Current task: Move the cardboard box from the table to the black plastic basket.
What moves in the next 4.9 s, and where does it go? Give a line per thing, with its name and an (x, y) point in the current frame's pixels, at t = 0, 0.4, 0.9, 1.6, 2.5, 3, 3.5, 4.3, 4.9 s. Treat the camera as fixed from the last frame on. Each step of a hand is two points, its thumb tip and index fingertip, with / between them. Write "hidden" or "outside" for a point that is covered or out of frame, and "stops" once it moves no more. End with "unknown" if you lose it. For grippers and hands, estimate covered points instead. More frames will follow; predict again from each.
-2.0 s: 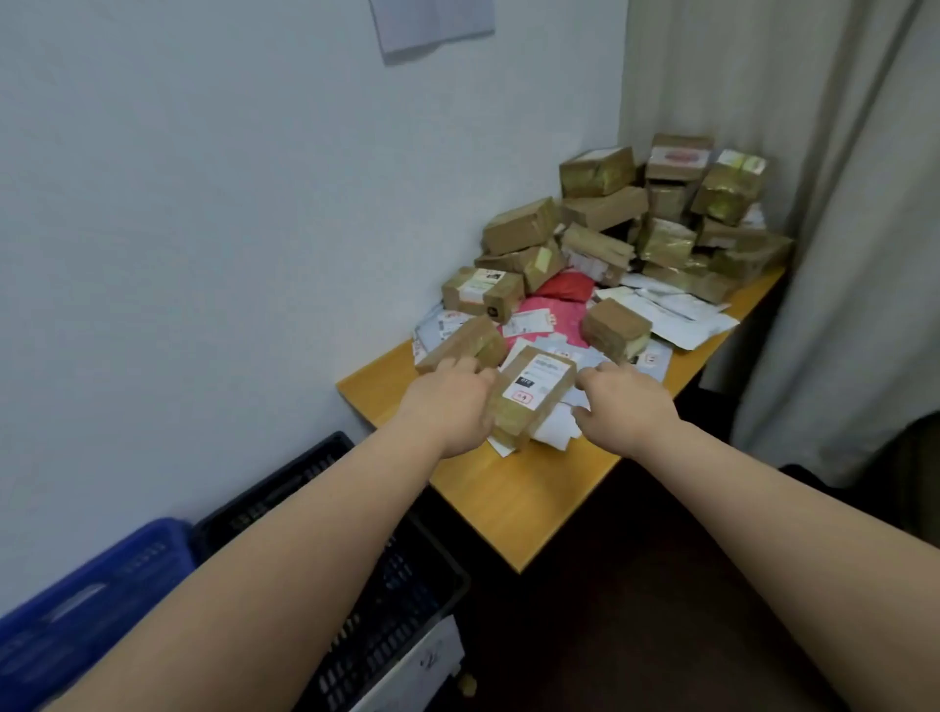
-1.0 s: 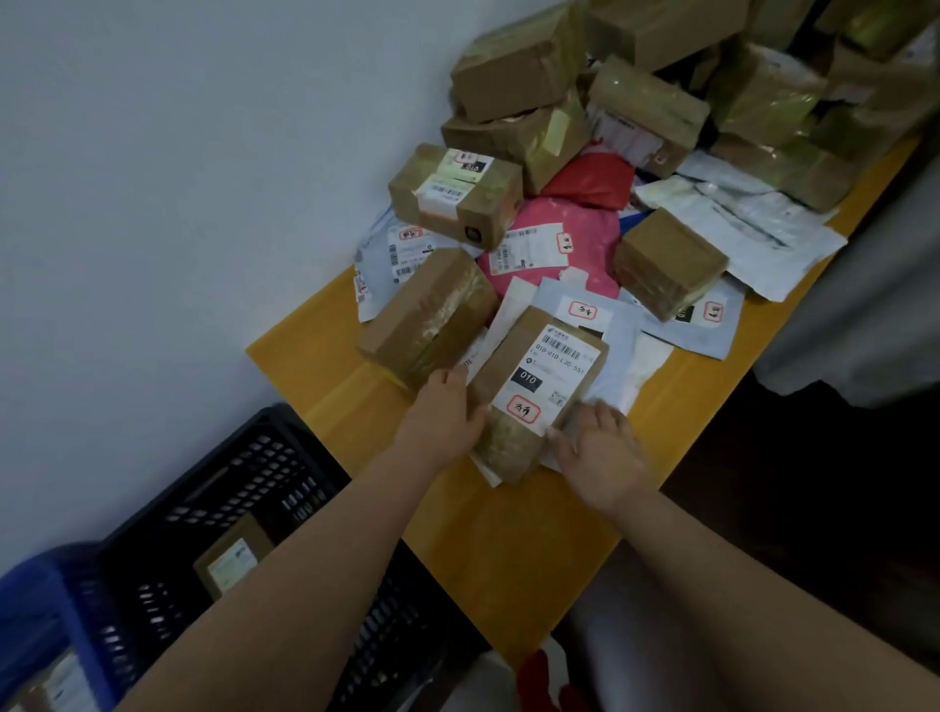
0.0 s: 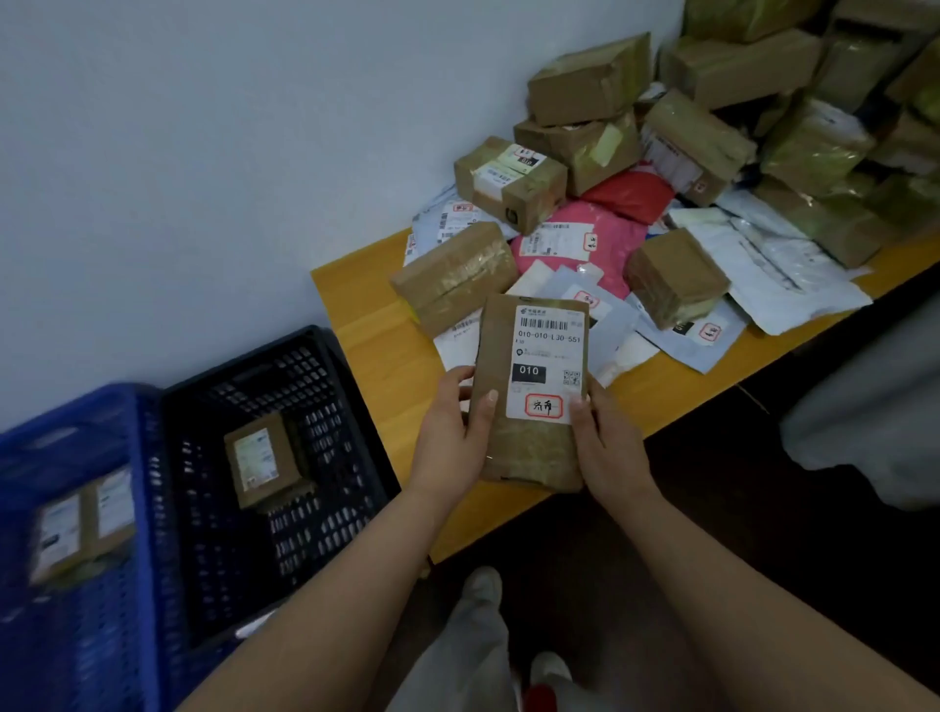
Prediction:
flat cardboard box with white 010 label: (533, 391) (456, 460) (283, 549) (76, 649) (75, 557) (58, 523) (49, 535) stops
left hand: (492, 388)/(482, 366) (410, 473)/(392, 446) (213, 581)/(203, 558) (1, 702)/outside (40, 597)/(24, 585) (35, 567)/(4, 552) (63, 577)/(53, 541) outside outside
right hand: (572, 393)/(565, 369) (498, 457)/(491, 427) (303, 535)/(321, 507) (63, 667)/(99, 622) (67, 580)/(90, 541) (56, 554)/(74, 511) (76, 551)/(83, 517) (32, 481)/(36, 460) (31, 501)/(62, 463)

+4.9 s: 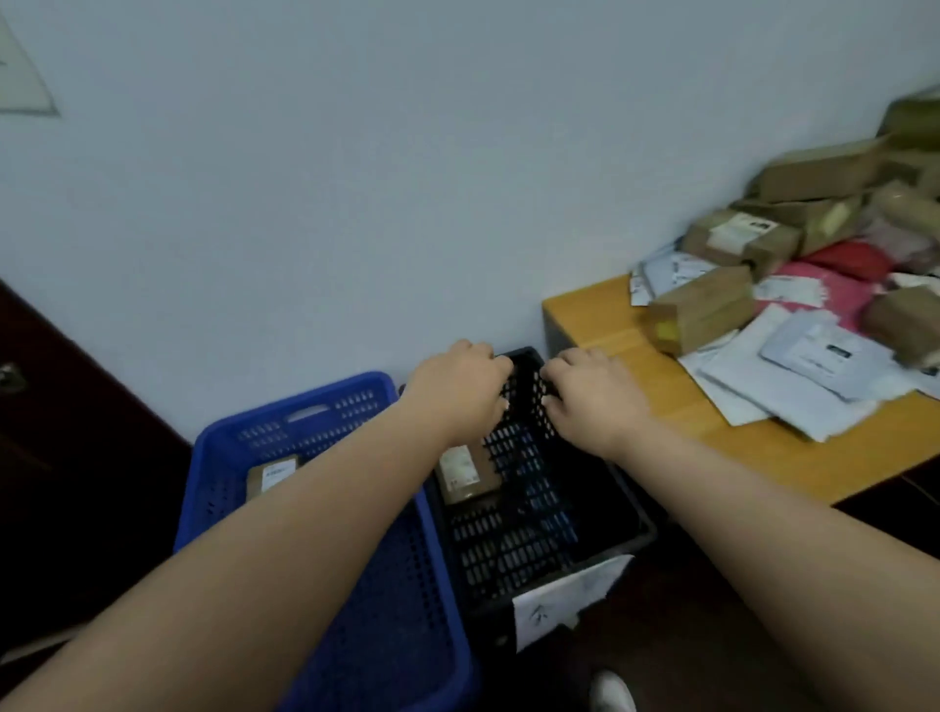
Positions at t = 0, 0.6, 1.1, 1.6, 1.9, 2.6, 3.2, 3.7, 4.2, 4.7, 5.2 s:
long taped cardboard box with yellowish label: (701, 308) (701, 308) (701, 308) (708, 310) (714, 312) (881, 317) (910, 337) (646, 410) (454, 500) (377, 493) (366, 513)
left hand: (507, 392)/(503, 367) (836, 386)/(818, 366) (748, 356)/(736, 327) (701, 314)/(668, 278) (719, 323)/(687, 295) outside/(917, 316) outside/(901, 286) (664, 411)/(611, 390) (416, 516)/(396, 524) (330, 476)/(323, 494) (315, 492)/(311, 498)
right hand: (540, 390)/(542, 372) (890, 387)/(881, 368) (841, 385)/(833, 366) (783, 384)/(775, 356) (776, 380)/(774, 358) outside/(931, 310) outside (717, 363)/(687, 379) (459, 486)/(473, 483) (375, 460)/(387, 465) (347, 490)/(368, 491)

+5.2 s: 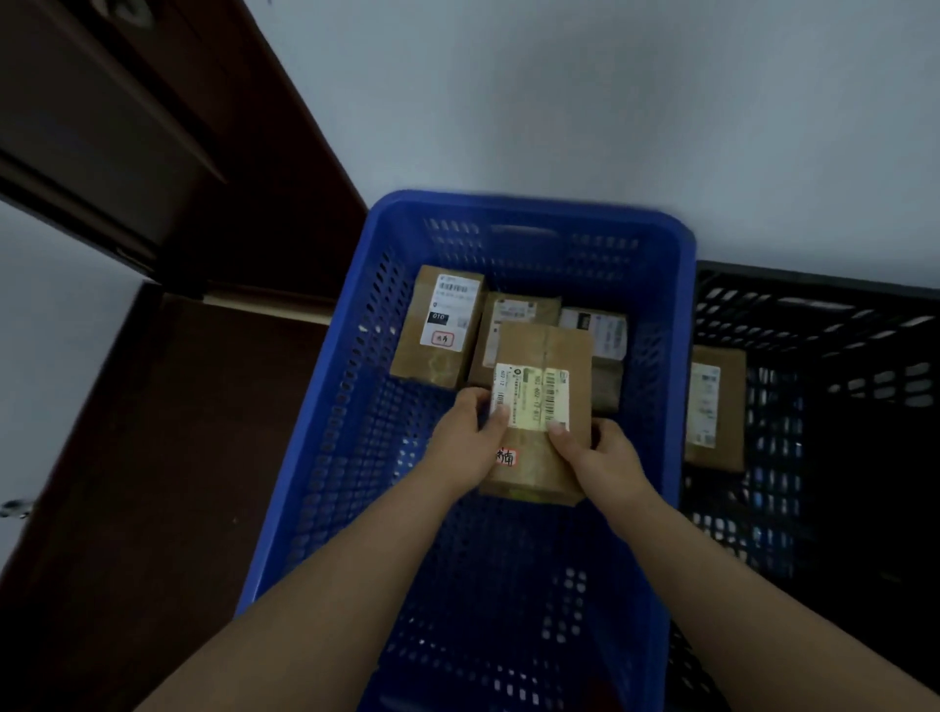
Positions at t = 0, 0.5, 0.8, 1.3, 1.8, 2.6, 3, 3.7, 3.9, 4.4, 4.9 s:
long taped cardboard box with yellowish label: (539, 411) (514, 337) (506, 324) (508, 333) stops
left hand: (504, 399)/(491, 391) (461, 384)/(451, 364) (463, 393)/(456, 356) (468, 367)/(463, 322) (597, 350)/(635, 242) unknown
right hand: (548, 418)/(570, 420) (520, 350)/(551, 349) (506, 372)/(530, 344) (533, 370)/(560, 319) (726, 393)/(793, 308) unknown

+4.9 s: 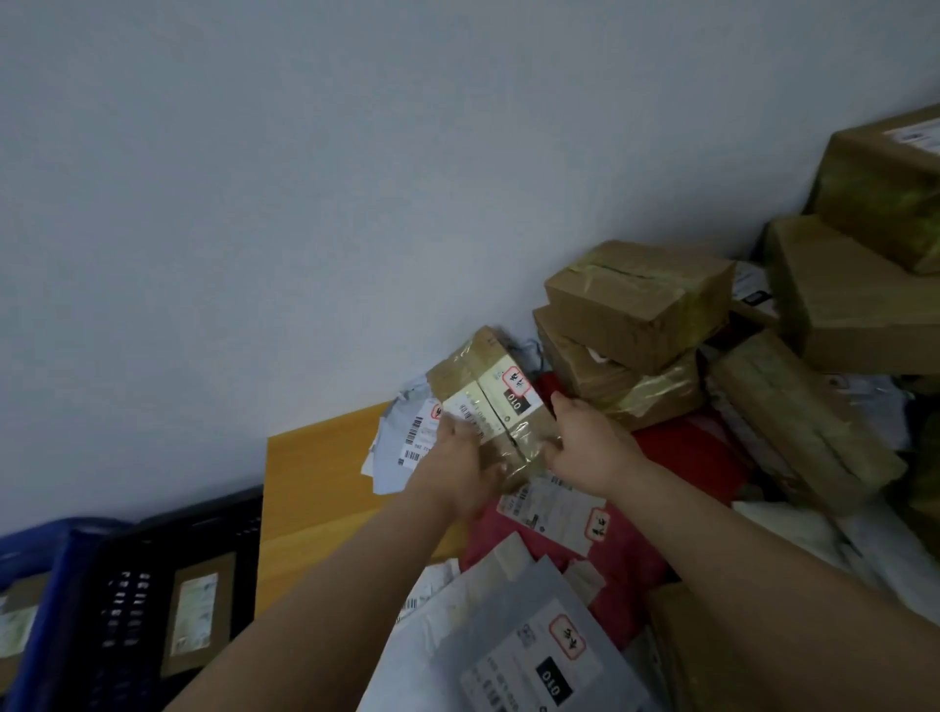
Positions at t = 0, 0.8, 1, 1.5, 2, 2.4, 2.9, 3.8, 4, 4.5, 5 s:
small taped cardboard box with white and yellow label: (495, 407) (438, 422) (381, 437) (318, 520) outside outside outside (62, 662) (109, 629) (163, 584) (181, 590)
left hand: (501, 459)/(471, 425) (312, 473)/(323, 442) (191, 521)/(212, 485) outside/(62, 649) outside outside outside outside outside (33, 682)/(31, 637) (13, 700)/(27, 653)
right hand: (540, 433)/(550, 397) (481, 418)/(510, 407) (385, 481)/(408, 449) (224, 709)/(332, 617) outside outside outside outside outside/(19, 672) (48, 678)/(78, 610) (39, 693)/(62, 638)

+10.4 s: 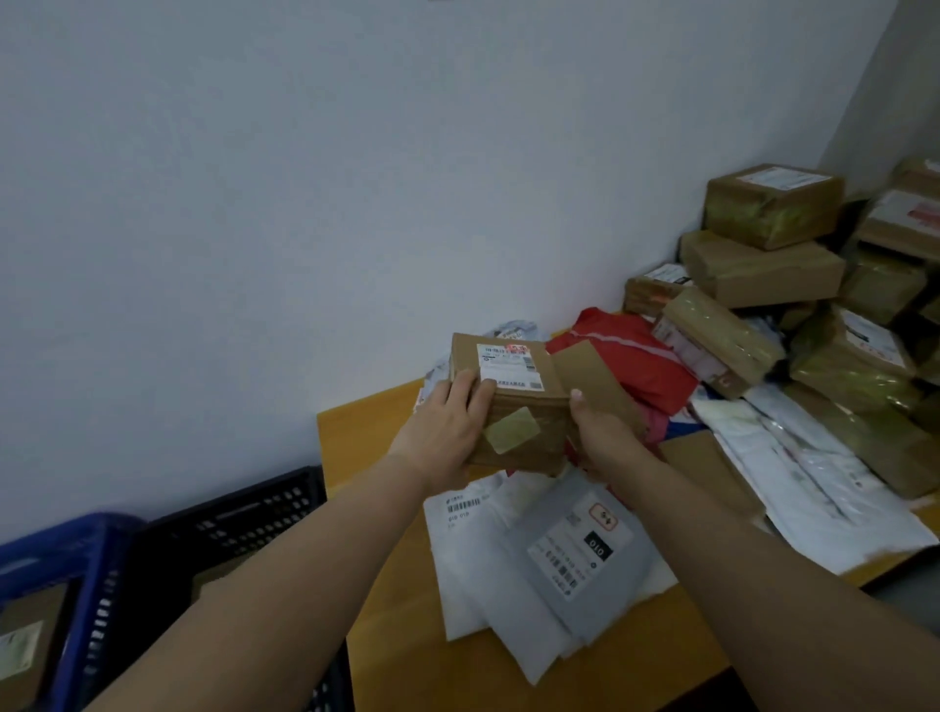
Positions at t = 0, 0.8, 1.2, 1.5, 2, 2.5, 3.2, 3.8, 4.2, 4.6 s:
wide cardboard box with white label and yellow tape patch: (508, 399) (545, 372) (603, 396) (553, 427) (300, 515) outside outside outside outside outside
left hand: (473, 459)/(492, 376) (530, 373)/(482, 351) (580, 413)/(540, 355) (520, 456)/(488, 395) (201, 577)/(200, 513) outside outside outside outside outside
right hand: (572, 385)/(555, 431) (615, 417)/(607, 376) (658, 416)/(651, 384) (628, 414)/(593, 423) (363, 486)/(348, 516) outside outside outside outside outside

